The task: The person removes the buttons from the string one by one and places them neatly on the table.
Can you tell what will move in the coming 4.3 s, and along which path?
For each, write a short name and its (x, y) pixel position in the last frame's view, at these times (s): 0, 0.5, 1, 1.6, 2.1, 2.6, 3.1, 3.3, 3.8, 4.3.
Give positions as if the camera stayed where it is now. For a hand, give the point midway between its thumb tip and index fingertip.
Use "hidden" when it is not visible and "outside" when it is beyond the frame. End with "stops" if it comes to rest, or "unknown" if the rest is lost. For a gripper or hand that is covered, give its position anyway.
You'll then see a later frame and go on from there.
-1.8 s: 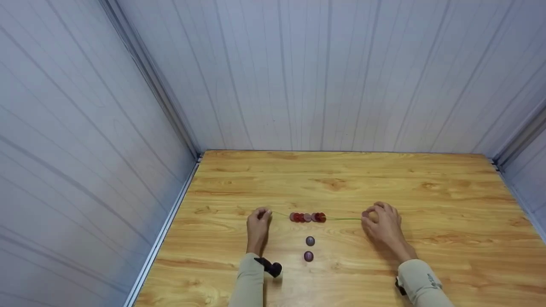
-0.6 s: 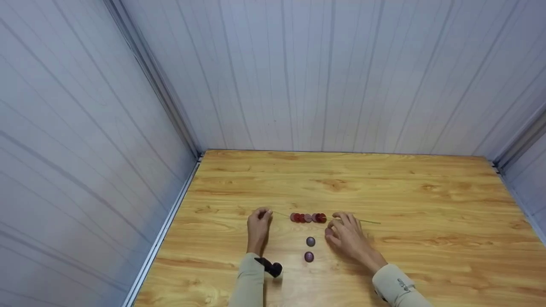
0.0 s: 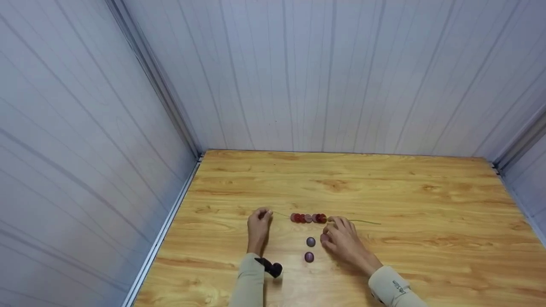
red button: (322, 218) (322, 218) (322, 218) (323, 217) (324, 217) (329, 217) (336, 217) (338, 217) (344, 217) (353, 217)
right hand: (320, 236) (318, 239) (321, 228) (319, 217) (319, 217) (323, 217) (330, 216) (334, 216) (339, 217) (348, 216)

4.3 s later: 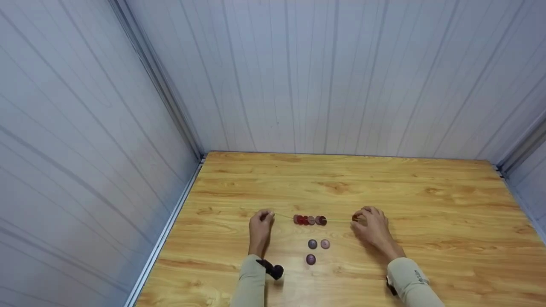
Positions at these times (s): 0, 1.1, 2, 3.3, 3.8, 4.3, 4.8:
red button: (355, 219) (376, 219) (385, 217) (333, 247) (328, 255) (325, 257) (325, 258)
right hand: (350, 218) (372, 218) (381, 215) (328, 247) (322, 254) (319, 253) (321, 241)

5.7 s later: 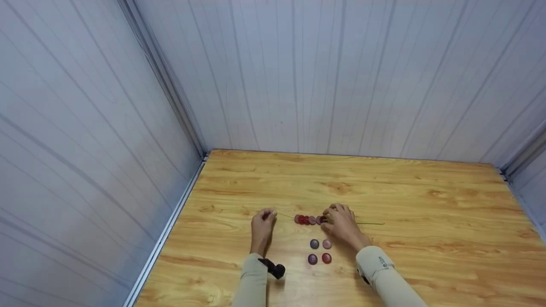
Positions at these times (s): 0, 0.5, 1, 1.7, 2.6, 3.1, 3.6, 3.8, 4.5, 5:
dark maroon button: (323, 219) (325, 219) (335, 218) (353, 218) (374, 218) (384, 217) (389, 217) (384, 217) (355, 226) (343, 236)
right hand: (319, 218) (319, 219) (330, 218) (349, 217) (371, 216) (380, 217) (385, 216) (380, 216) (351, 226) (339, 236)

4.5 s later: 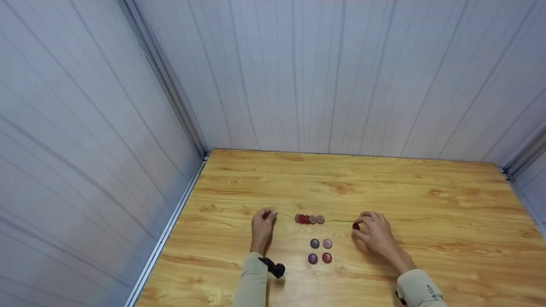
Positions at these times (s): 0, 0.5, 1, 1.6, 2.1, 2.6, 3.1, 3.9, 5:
dark maroon button: (356, 226) (344, 236) (338, 243) stops
mauve button: (321, 219) (321, 219) (321, 219) (321, 219) (321, 219) (320, 219) (323, 219) (336, 218) (363, 219)
right hand: (351, 226) (339, 235) (333, 242) (327, 227) (320, 217) (316, 217) (318, 219) (333, 218) (361, 219)

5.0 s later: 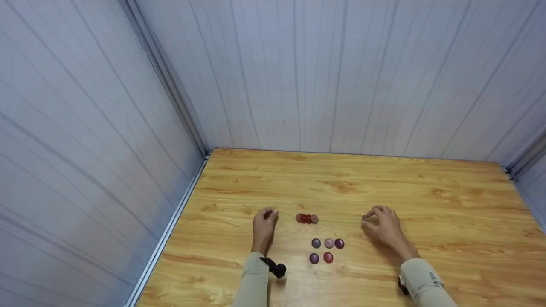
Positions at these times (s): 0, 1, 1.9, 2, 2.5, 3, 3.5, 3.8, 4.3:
mauve button: (365, 218) (388, 219) (373, 225) (369, 228) (349, 241) (340, 255) stops
right hand: (362, 218) (385, 220) (370, 225) (365, 228) (346, 242) (336, 255) (335, 255) (332, 244) (319, 223)

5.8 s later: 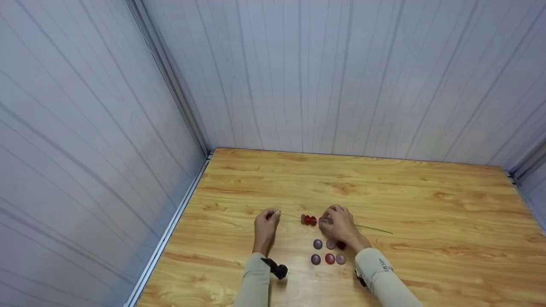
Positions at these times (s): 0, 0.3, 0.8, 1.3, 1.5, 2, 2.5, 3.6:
mauve button: (322, 220) (328, 219) (340, 220) (352, 220) (358, 219) (371, 220) (382, 220) (393, 223)
thin green string: (318, 221) (321, 221) (330, 222) stops
right hand: (318, 219) (323, 219) (335, 220) (348, 220) (354, 220) (368, 220) (378, 221) (389, 222)

